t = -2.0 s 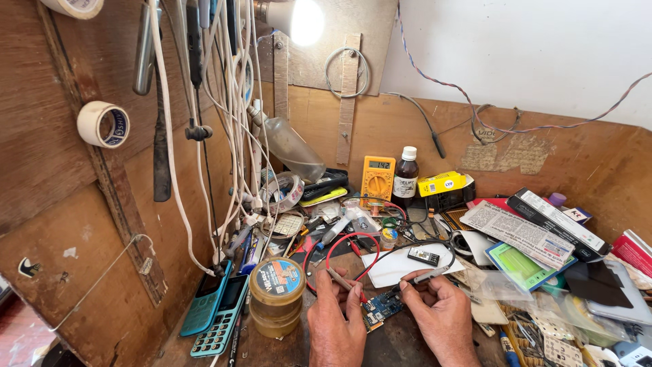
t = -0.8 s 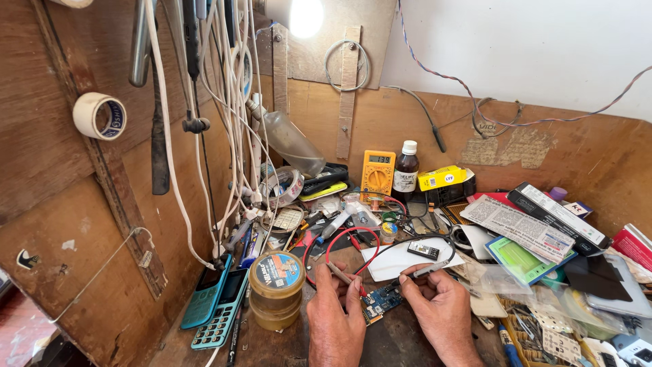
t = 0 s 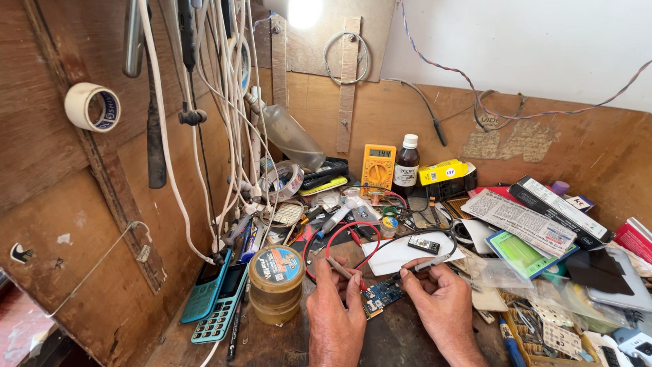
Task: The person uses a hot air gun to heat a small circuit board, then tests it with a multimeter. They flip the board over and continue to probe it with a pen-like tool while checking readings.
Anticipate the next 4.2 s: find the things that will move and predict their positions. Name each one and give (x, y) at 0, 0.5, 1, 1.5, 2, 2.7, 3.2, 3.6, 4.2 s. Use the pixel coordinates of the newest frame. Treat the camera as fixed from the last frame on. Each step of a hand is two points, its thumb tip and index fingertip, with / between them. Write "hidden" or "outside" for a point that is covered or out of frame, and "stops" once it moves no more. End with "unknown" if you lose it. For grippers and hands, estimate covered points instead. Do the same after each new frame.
red multimeter probe: (347, 273) (346, 273) (347, 272) (347, 273) (347, 273) (348, 268) (402, 245) (350, 250) (350, 260)
black multimeter probe: (426, 264) (426, 264) (425, 265) (426, 265) (426, 264) (427, 260) (411, 250) (435, 254) (430, 260)
left hand: (355, 277)/(342, 262) (356, 277)/(342, 261) (357, 276)/(343, 263) (355, 277)/(342, 259) (355, 277)/(342, 260) (359, 273)/(347, 255) (410, 265)/(399, 260) (359, 257)/(352, 250) (362, 269)/(351, 260)
right hand: (404, 275)/(405, 270) (406, 275)/(407, 271) (405, 273)/(406, 269) (404, 275)/(405, 270) (404, 275)/(405, 270) (403, 272)/(403, 260) (403, 282)/(399, 269) (416, 265)/(411, 262) (409, 270)/(409, 265)

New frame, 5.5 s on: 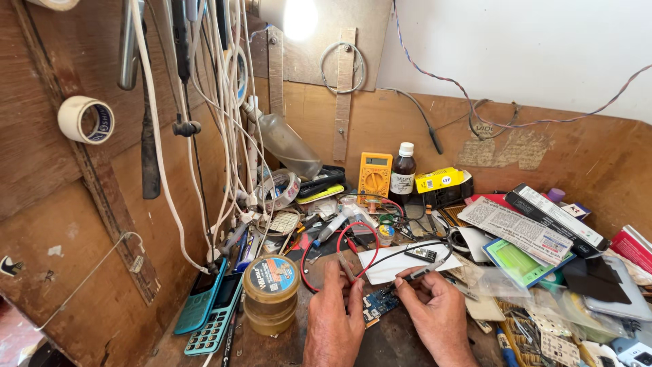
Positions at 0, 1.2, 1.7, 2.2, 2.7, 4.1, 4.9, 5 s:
small blue phone circuit board: (380, 304) (380, 304) (380, 304) (380, 304) (381, 301) (374, 278) (410, 317) (410, 316)
red multimeter probe: (349, 272) (349, 272) (360, 242) (332, 249) stops
black multimeter probe: (421, 272) (420, 269) (372, 235) (349, 246) stops
left hand: (359, 283)/(349, 272) (361, 279)/(352, 267) (372, 246)/(363, 246) (380, 303)/(361, 271) (381, 323)/(357, 288) (373, 287)/(374, 262) (391, 293)/(422, 316) (394, 300)/(422, 315)
right hand: (400, 284)/(401, 279) (398, 284)/(397, 273) (405, 278)/(404, 266) (427, 274)/(427, 270) (436, 273)/(436, 269) (407, 288)/(411, 305) (433, 283)/(437, 290) (428, 280)/(432, 286)

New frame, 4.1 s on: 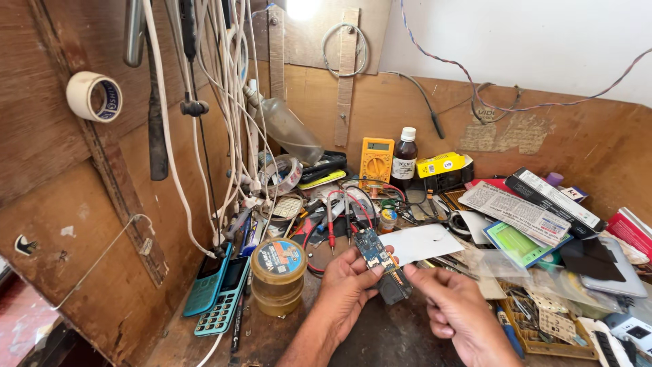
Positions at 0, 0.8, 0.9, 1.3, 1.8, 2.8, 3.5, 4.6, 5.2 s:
small blue phone circuit board: (380, 261) (416, 298) (417, 297) (411, 285) (396, 263) stops
left hand: (382, 269)/(382, 245) (401, 275)/(431, 297) (403, 281)/(430, 296) (398, 281)/(421, 286) (385, 264)/(399, 253) (383, 265)/(399, 254) (380, 259)/(399, 252) (375, 254)/(395, 252) (378, 255)/(399, 255)
right hand: (415, 270)/(418, 286) (441, 265)/(444, 272) (436, 262)/(440, 268) (431, 240)/(430, 245) (419, 259)/(422, 267) (416, 256)/(418, 264) (420, 256)/(423, 262) (441, 252)/(430, 248) (426, 247)/(426, 251)

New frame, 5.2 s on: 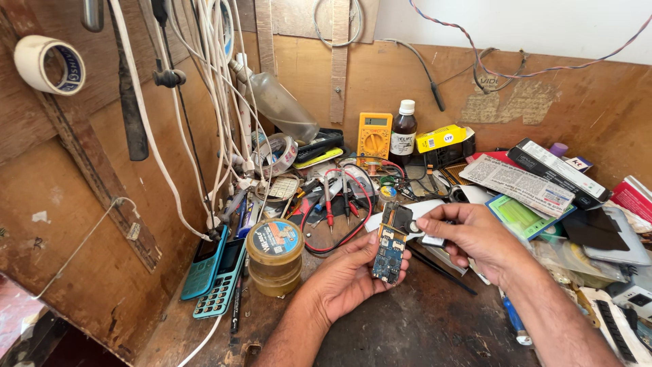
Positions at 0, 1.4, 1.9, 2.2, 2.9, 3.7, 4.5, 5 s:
black phone battery with white label: (433, 240) (443, 227) (423, 236) (418, 233) (412, 233) (395, 250) (387, 249) (387, 250)
right hand: (422, 224)/(422, 228) (448, 219)/(435, 215) (435, 227)/(416, 218) (431, 225)/(411, 215) (422, 225)/(413, 221) (406, 234)/(401, 231) (393, 257)/(388, 232) (389, 291)/(385, 234)

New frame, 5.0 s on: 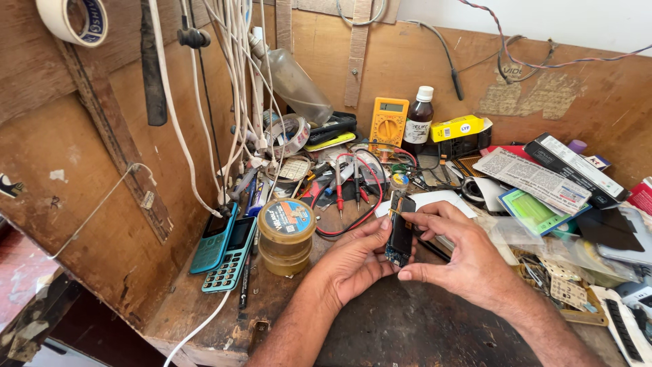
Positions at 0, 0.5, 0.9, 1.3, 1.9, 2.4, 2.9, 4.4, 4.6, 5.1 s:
small blue phone circuit board: (399, 231) (400, 231) (402, 230) (420, 224) (432, 215) (431, 217) (433, 216) (383, 231) stops
thin black tweezers: (434, 250) (434, 250) (434, 250) hidden hidden hidden hidden (459, 239) (459, 238) (500, 213)
left hand: (386, 222)/(402, 220) (387, 223)/(403, 222) (388, 213)/(402, 221) (404, 204)/(413, 216) (432, 231)/(418, 213) (433, 225)/(401, 200) (435, 222)/(409, 189) (386, 239)/(364, 190) stops
right hand: (403, 276)/(402, 219) (402, 276)/(404, 221) (410, 267)/(405, 223) (438, 240)/(421, 214) (462, 232)/(431, 214) (466, 234)/(432, 216) (471, 237)/(434, 219) (460, 242)/(460, 236) (460, 241)/(462, 237) (493, 218)/(488, 212)

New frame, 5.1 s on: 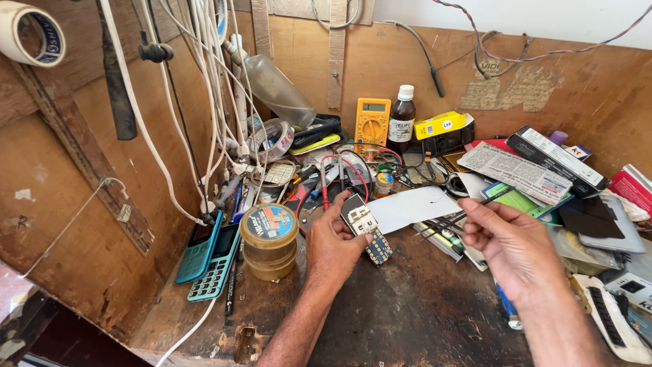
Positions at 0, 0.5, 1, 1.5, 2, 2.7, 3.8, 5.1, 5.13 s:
thin black tweezers: (477, 206) (441, 232) (437, 236) stops
right hand: (470, 211)/(466, 206) (442, 229)/(442, 225) (432, 235)/(427, 231) (429, 236)/(425, 231) stops

